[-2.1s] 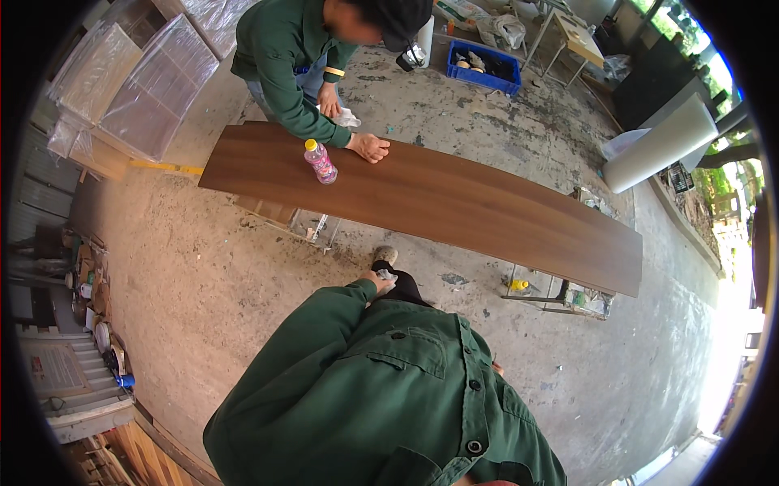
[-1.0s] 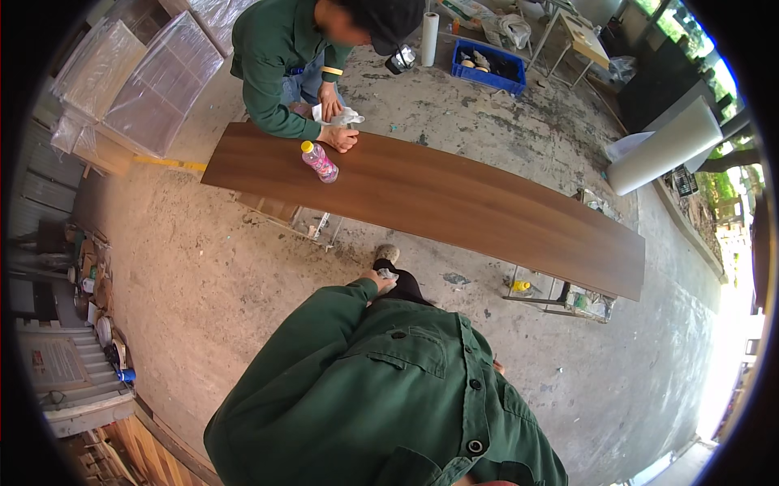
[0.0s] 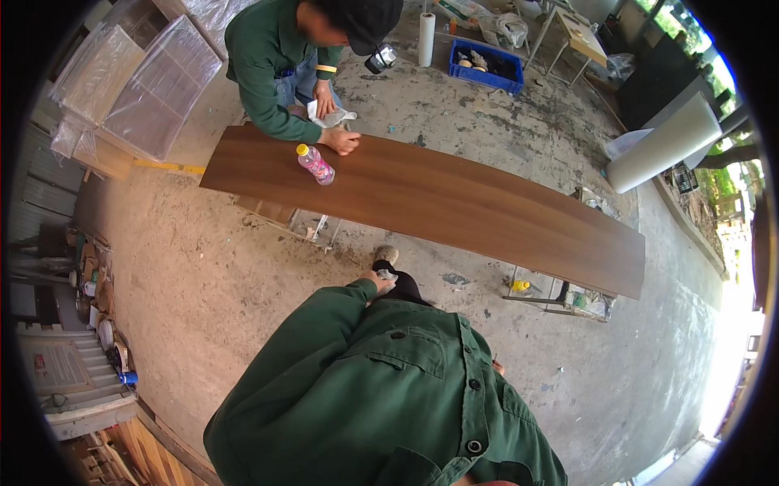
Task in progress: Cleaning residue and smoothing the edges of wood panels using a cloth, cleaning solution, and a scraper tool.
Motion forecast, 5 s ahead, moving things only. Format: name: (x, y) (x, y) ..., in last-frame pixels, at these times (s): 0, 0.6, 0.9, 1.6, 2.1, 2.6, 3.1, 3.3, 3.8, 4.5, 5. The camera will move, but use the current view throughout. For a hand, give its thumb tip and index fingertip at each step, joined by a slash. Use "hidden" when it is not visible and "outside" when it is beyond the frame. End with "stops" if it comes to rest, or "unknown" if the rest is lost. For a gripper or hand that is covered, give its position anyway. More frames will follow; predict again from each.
crumpled grey-white cloth: (387, 276) (387, 275) (386, 275) (386, 276) (383, 273) (382, 271) (383, 271) (383, 272) (374, 273) (311, 226) (298, 188)
left hand: (393, 283)/(375, 279) (393, 282)/(375, 278) (393, 282)/(374, 278) (391, 284)/(374, 279) (389, 281)/(377, 271) (388, 278)/(374, 265) (387, 280)/(374, 261) (387, 276)/(376, 248) (380, 278)/(374, 277) (306, 204)/(293, 191) (331, 164)/(309, 140)
right hand: (488, 357)/(485, 358) (488, 357)/(485, 359) (487, 357)/(484, 360) (486, 359)/(483, 361) (484, 360)/(481, 362) (485, 357)/(482, 358) (485, 355)/(482, 356) (485, 356)/(482, 357) (483, 352)/(480, 353) (487, 301)/(486, 304) (488, 281)/(487, 285)

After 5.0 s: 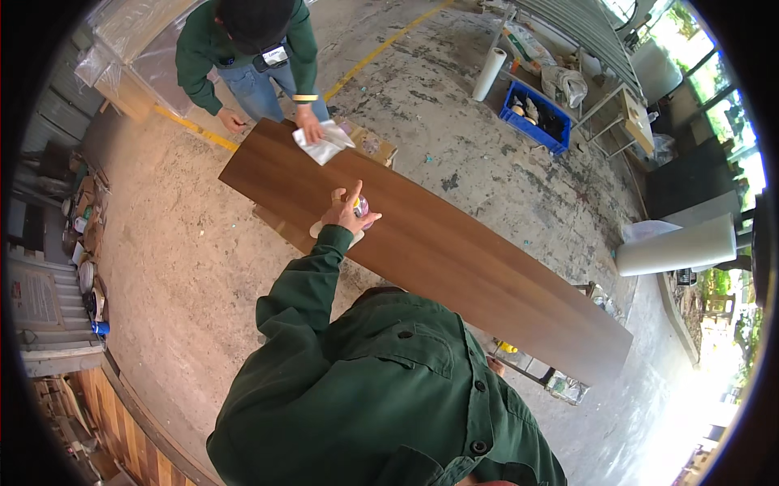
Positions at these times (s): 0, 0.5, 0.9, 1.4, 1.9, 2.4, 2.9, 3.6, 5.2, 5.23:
pink bottle with yellow cap: (362, 211) (371, 210) (471, 258) (526, 403) (567, 444) (615, 444) (641, 414) (652, 323) (633, 321) (633, 321)
long brown wood panel: (428, 247) (428, 247) (428, 247) (428, 247) (428, 247) (428, 247) (428, 247) (428, 247) (529, 318) (529, 318)
crumpled grey-white cloth: (335, 234) (348, 226) (452, 267) (524, 394) (565, 446) hidden hidden (591, 400) (603, 388) (602, 389)
small flat metal scraper: hidden (473, 365) (482, 401) (492, 441) hidden hidden hidden hidden hidden hidden
left hand: (377, 219)/(358, 182) (372, 205)/(372, 187) (472, 255)/(484, 246) (528, 407)/(540, 405) (569, 448)/(580, 443) (621, 450)/(627, 445) (644, 418)/(647, 410) (590, 387)/(582, 399) (592, 381)/(586, 385) (592, 381)/(585, 386)
right hand: (487, 356)/(485, 357) (473, 361)/(469, 364) (452, 378)/(449, 378) (493, 436)/(489, 432) (565, 449)/(572, 441) (605, 449)/(617, 438) (639, 417)/(646, 405) (646, 322)/(651, 310) (611, 326)/(611, 323) (611, 326)/(611, 323)

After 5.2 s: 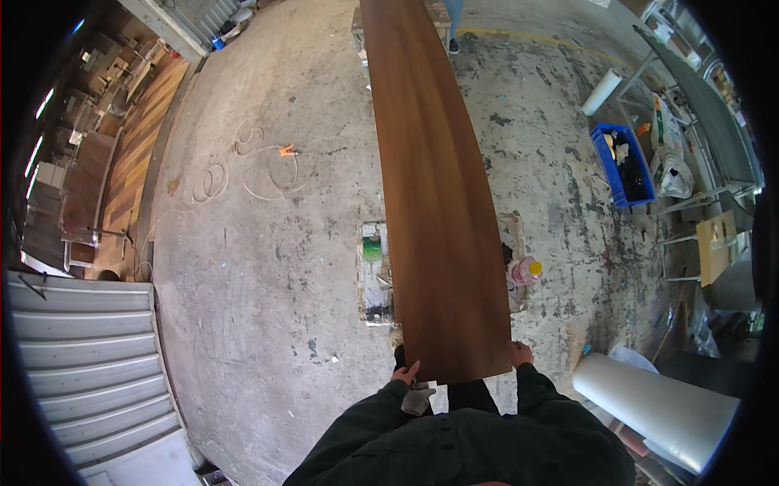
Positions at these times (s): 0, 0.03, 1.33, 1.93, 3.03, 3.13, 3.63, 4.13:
long brown wood panel: (433, 182) (433, 182) (386, 183) (460, 187) (429, 181) (430, 184) (439, 208) (433, 201)
crumpled grey-white cloth: (417, 399) (416, 398) (326, 406) (411, 411) (377, 386) (382, 384) (397, 388) (417, 400)
small flat metal scraper: hidden hidden hidden hidden hidden hidden (520, 323) (420, 371)
left hand: (419, 363)/(411, 370) (418, 363)/(410, 370) (375, 397)/(357, 396) (431, 381)/(432, 380) (384, 343)/(382, 353) (385, 344)/(382, 353) (401, 350)/(396, 362) (429, 372)/(426, 366)
right hand: (507, 342)/(511, 346) (506, 342)/(511, 347) (422, 341)/(431, 335) (454, 361)/(468, 341) (487, 315)/(490, 315) (487, 312)/(491, 316) (508, 324)/(507, 324) (478, 331)/(467, 335)

